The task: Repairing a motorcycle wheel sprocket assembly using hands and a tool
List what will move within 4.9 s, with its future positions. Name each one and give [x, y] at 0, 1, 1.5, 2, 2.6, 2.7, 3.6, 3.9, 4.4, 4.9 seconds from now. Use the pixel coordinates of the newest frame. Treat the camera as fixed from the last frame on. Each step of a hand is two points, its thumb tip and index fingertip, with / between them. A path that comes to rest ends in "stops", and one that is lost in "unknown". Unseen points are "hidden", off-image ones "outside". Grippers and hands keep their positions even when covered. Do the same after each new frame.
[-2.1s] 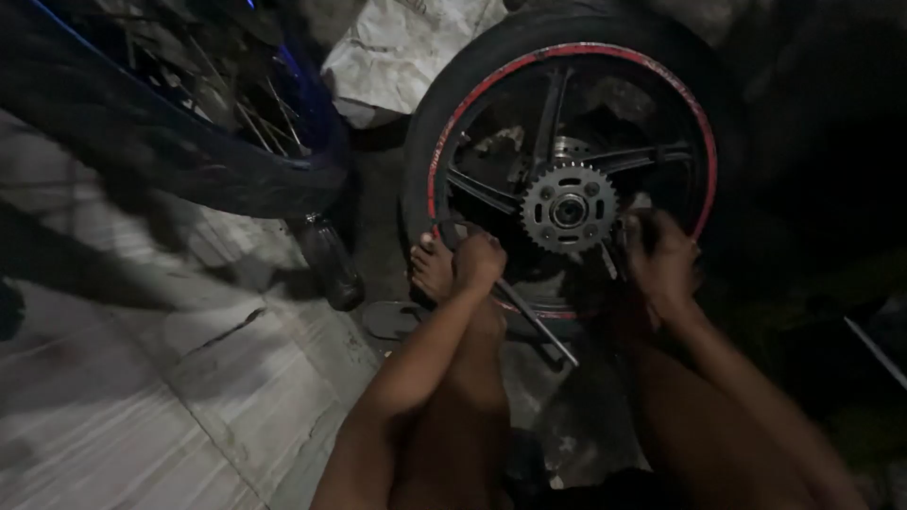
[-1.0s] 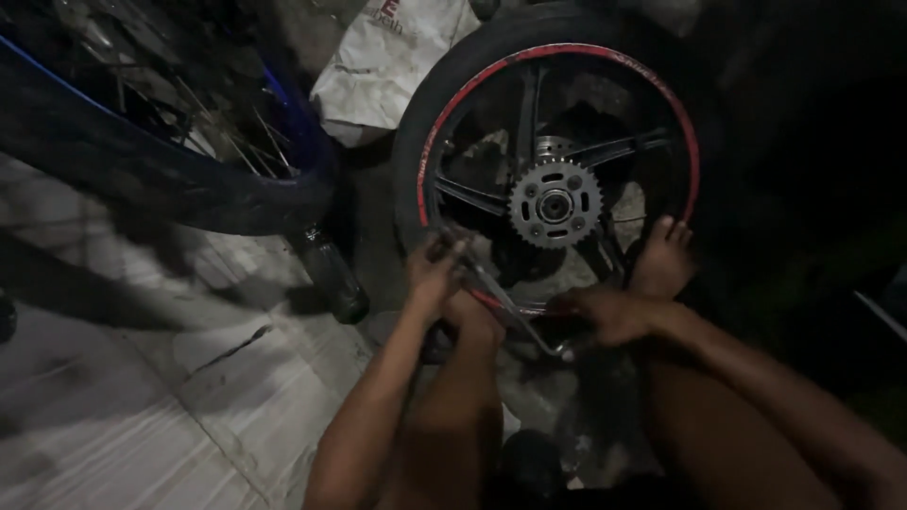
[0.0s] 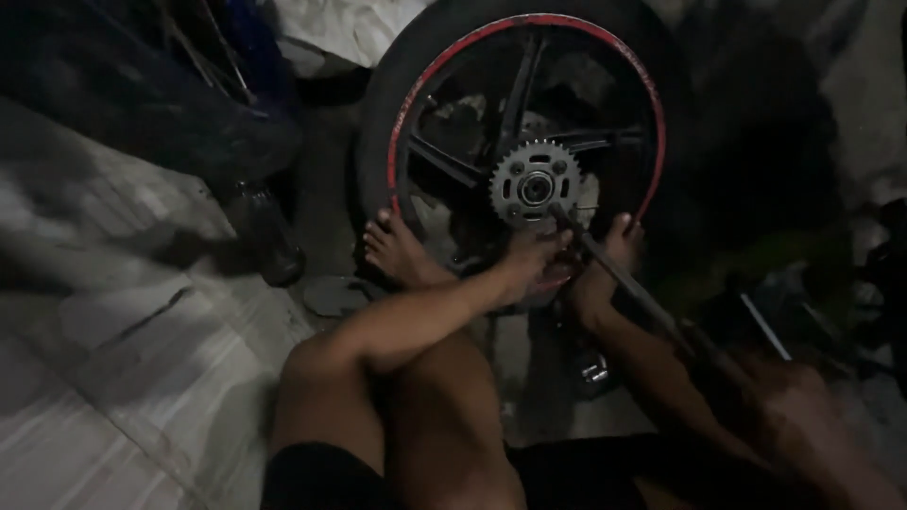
L-shaped metal socket wrench: [638, 295] [541, 203] [546, 214] [557, 219] [565, 189] [583, 175] [576, 204] [581, 228] [590, 190] [565, 245]
left hand: [568, 235]/[571, 233] [550, 195]/[553, 186] [533, 210]/[546, 192] [559, 216]/[565, 202] [632, 195]/[627, 179] [616, 191]/[612, 175] [583, 192]/[581, 184] [571, 221]/[589, 211] [571, 199]/[584, 192] [613, 267]/[565, 225]
right hand: [754, 386]/[767, 403] [543, 200]/[560, 199] [572, 245]/[576, 237] [576, 267]/[577, 259] [585, 176]/[578, 166] [614, 149]/[622, 131] [591, 227]/[615, 219] [599, 269]/[590, 240] [620, 175]/[595, 196] [580, 249]/[546, 190]

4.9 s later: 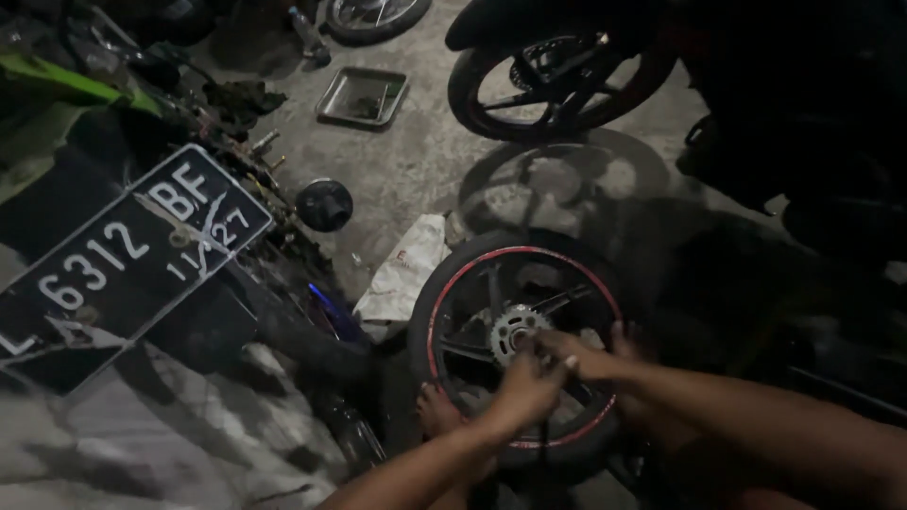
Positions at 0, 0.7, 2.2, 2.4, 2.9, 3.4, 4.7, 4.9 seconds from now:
L-shaped metal socket wrench: [550, 361] [543, 363] [577, 357] [571, 363] [566, 352] [560, 359] [524, 349] [523, 342]
left hand: [571, 357]/[540, 348] [551, 328]/[533, 344] [589, 346]/[593, 344] [589, 360]/[584, 349] [602, 349]/[567, 338] [568, 360]/[535, 335] [526, 349]/[517, 325] [524, 350]/[533, 319]
right hand: [564, 360]/[527, 334] [580, 370]/[558, 342] [590, 353]/[584, 341] [601, 361]/[593, 350] [594, 359]/[583, 344] [597, 367]/[598, 349] [583, 343]/[552, 340] [545, 345]/[519, 333]

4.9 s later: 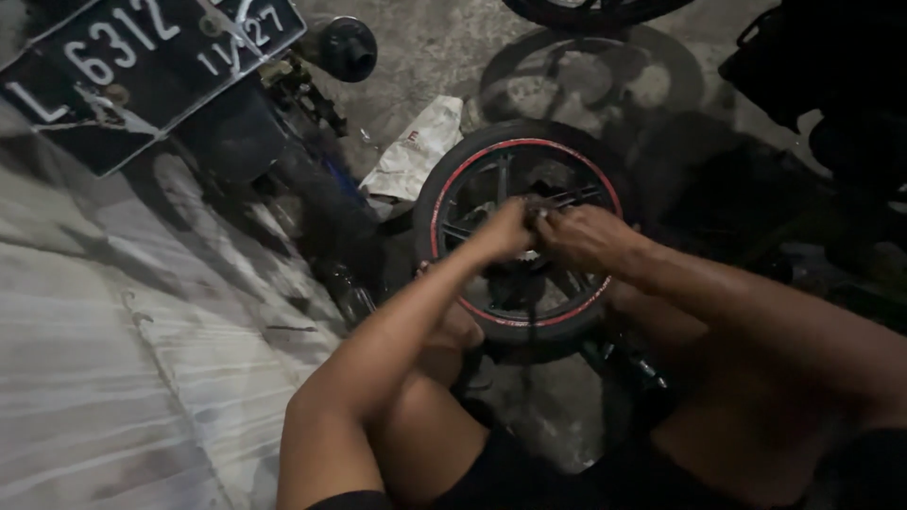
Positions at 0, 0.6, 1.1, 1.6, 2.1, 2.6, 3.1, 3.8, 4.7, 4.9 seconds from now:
L-shaped metal socket wrench: [536, 229] [559, 229] [559, 238] [559, 237] [565, 235] [563, 235] [565, 232] [570, 234] [557, 244] [556, 242]
left hand: [535, 237]/[550, 208] [559, 249]/[564, 235] [560, 253]/[565, 240] [570, 260]/[572, 240] [563, 257]/[573, 227] [573, 245]/[576, 230] [571, 245]/[575, 232] [568, 250]/[576, 230] [556, 266]/[553, 253] [558, 262]/[554, 243]
right hand: [556, 236]/[533, 221] [564, 214]/[559, 189] [575, 229]/[554, 222] [573, 222]/[556, 214] [587, 233]/[583, 230] [589, 252]/[591, 226] [591, 258]/[583, 226] [595, 246]/[594, 216] [614, 255]/[600, 227] [603, 255]/[606, 230]

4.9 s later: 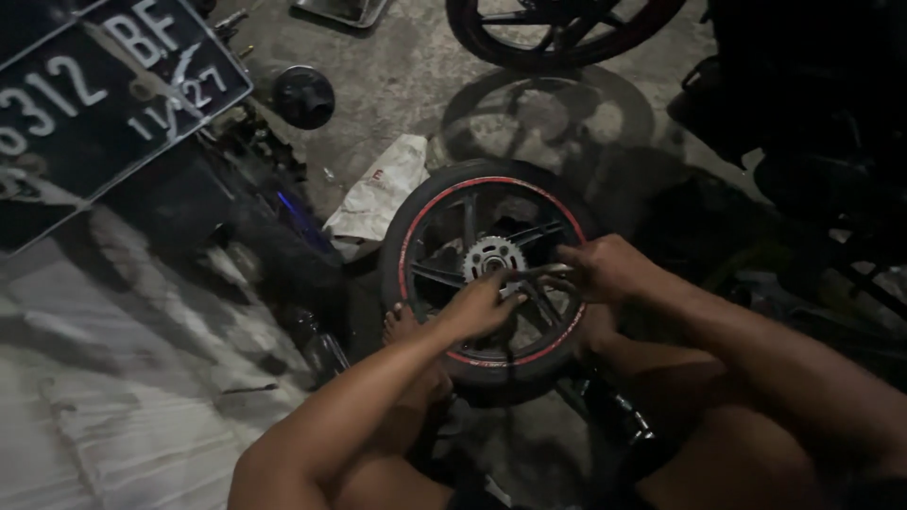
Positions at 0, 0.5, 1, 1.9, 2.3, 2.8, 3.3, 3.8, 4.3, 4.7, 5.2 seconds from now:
L-shaped metal socket wrench: [517, 278] [516, 278] [521, 269] [531, 266] [531, 266] [531, 256] [533, 270] stops
left hand: [520, 298]/[515, 279] [519, 292]/[514, 267] [519, 281]/[528, 258] [533, 279]/[534, 265] [538, 279]/[543, 263] [526, 275]/[539, 252] [522, 286]/[532, 264] [525, 283]/[528, 259] [520, 292]/[526, 258] stops
right hand: [563, 288]/[564, 263] [563, 286]/[553, 260] [551, 289]/[543, 254] [571, 278]/[580, 262] [575, 278]/[573, 255] [578, 267]/[581, 262] [588, 270]/[592, 282] [569, 284]/[579, 263] [557, 275]/[589, 261] [577, 280]/[570, 246] [582, 283]/[573, 256]

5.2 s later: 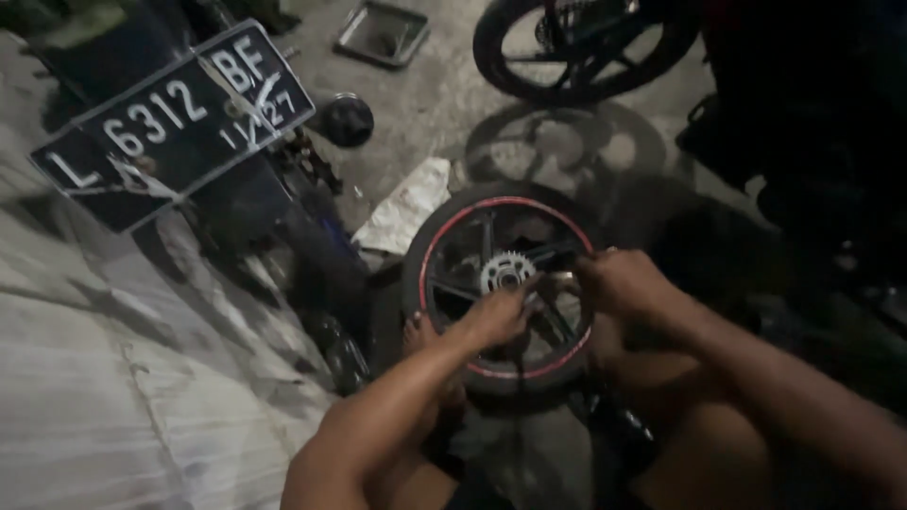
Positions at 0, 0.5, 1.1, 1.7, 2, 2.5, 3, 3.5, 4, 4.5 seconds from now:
L-shaped metal socket wrench: [539, 282] [546, 280] [542, 274] [538, 279] [534, 278] [543, 261] [541, 270] [530, 269] [538, 291] [544, 290]
left hand: [535, 304]/[536, 275] [484, 336]/[477, 315] [493, 315]/[469, 290] [510, 341]/[499, 298] [520, 303]/[501, 261] [538, 280]/[552, 251] [540, 287]/[557, 263] [529, 285]/[533, 269] [573, 310]/[549, 308] [572, 315]/[558, 310]
right hand: [591, 295]/[583, 269] [575, 293]/[586, 277] [580, 289]/[577, 264] [560, 286]/[568, 271] [589, 278]/[591, 276] [568, 263]/[568, 257] [547, 277]/[564, 271] [541, 283]/[531, 270] [530, 277]/[542, 289] [546, 243]/[545, 281]

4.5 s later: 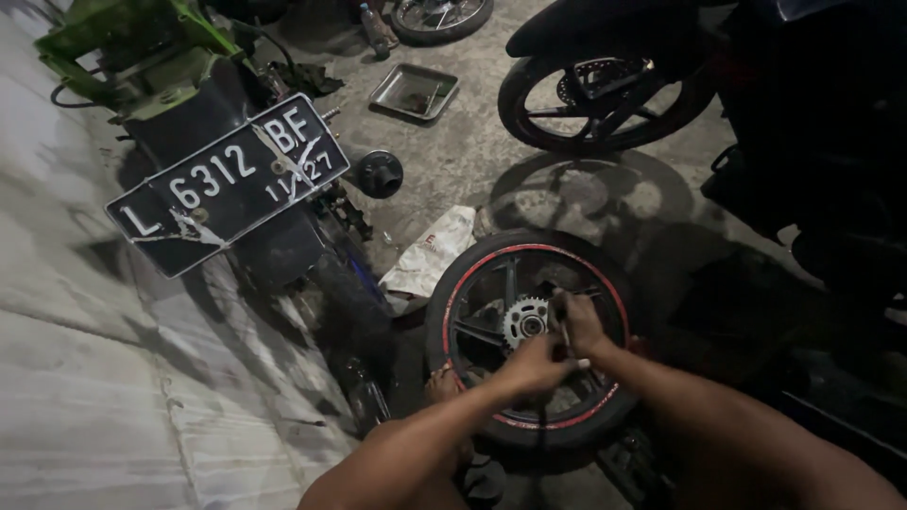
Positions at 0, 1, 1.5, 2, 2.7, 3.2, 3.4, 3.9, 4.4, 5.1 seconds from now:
L-shaped metal socket wrench: [557, 337] [546, 334] [546, 329] [553, 326] [547, 330] [543, 319] [545, 325] [544, 323] [553, 333] [543, 333]
left hand: [584, 363]/[571, 358] [565, 363]/[539, 332] [563, 356]/[540, 324] [564, 351]/[543, 329] [569, 360]/[535, 339] [554, 354]/[539, 301] [558, 369]/[556, 297] [567, 369]/[562, 301] [575, 364]/[562, 304] [555, 369]/[559, 300]
right hand: [558, 291]/[558, 328] [551, 312]/[554, 312] [578, 335]/[539, 298] [580, 345]/[545, 308] [575, 352]/[546, 311] [549, 353]/[553, 341] [544, 354]/[550, 345] [542, 360]/[548, 344] [557, 352]/[552, 345] [553, 337]/[545, 334]

